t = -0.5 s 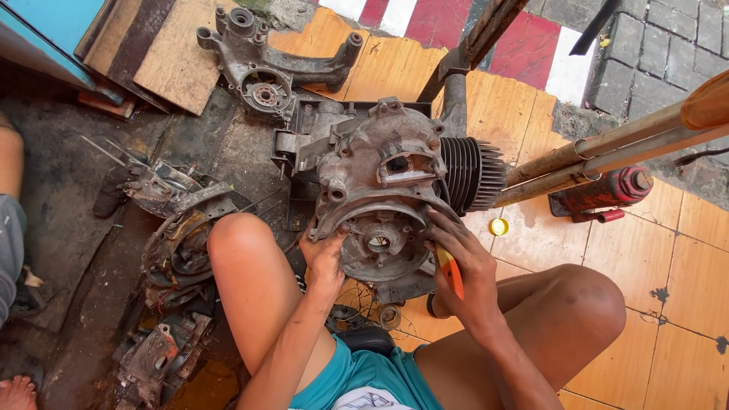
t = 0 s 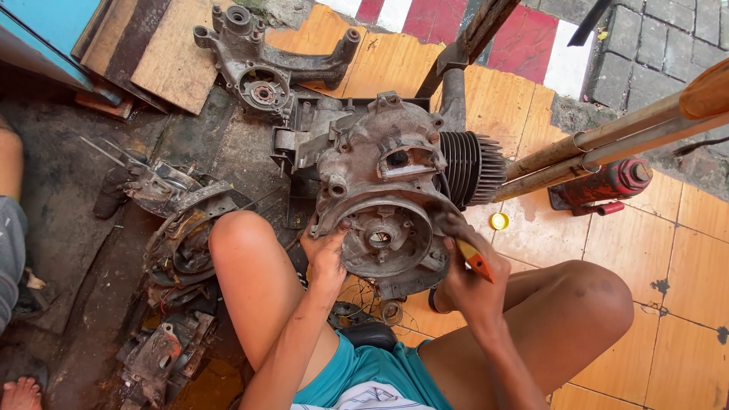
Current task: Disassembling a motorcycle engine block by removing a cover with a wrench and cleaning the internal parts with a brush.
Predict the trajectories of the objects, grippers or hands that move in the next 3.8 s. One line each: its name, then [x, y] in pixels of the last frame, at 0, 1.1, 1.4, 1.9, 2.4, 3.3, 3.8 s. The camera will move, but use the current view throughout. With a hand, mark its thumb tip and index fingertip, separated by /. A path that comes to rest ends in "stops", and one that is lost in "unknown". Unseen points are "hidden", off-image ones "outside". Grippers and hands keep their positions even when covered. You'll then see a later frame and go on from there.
brush with yellow-orange handle: [470, 255] [433, 285] [422, 308] [411, 307] [404, 308] [470, 251] [457, 252]
left hand: [358, 217]/[330, 203] [345, 221]/[322, 211] [347, 227]/[322, 210] [346, 228]/[323, 209] [347, 227]/[324, 210] stops
right hand: [447, 237]/[442, 231] [424, 264]/[422, 256] [414, 282]/[418, 274] [404, 291]/[405, 276] [385, 296]/[383, 285] [464, 244]/[452, 248] [453, 248]/[442, 255]

